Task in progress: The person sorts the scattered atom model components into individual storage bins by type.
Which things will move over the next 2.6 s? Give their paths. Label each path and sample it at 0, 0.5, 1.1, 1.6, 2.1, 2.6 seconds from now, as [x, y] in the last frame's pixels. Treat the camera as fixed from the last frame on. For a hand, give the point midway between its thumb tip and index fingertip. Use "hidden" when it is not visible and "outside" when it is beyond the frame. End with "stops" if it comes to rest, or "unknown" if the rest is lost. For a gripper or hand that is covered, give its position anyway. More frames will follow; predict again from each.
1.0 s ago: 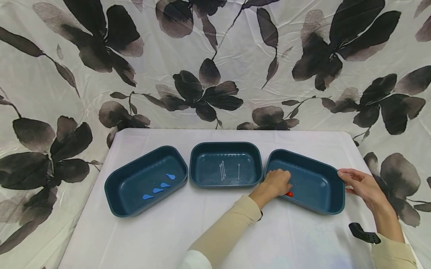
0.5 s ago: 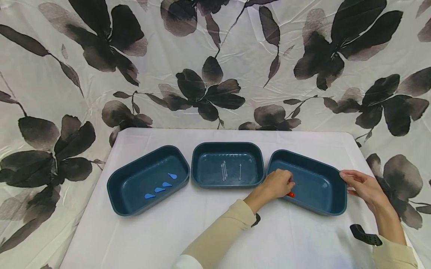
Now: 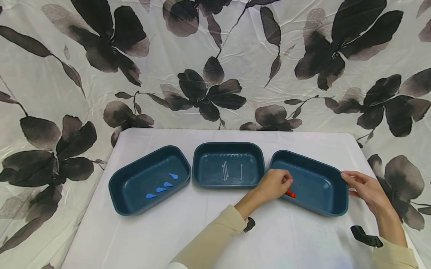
left hand: [284, 180] [278, 179] [262, 179] [245, 178] [224, 175] [205, 172]

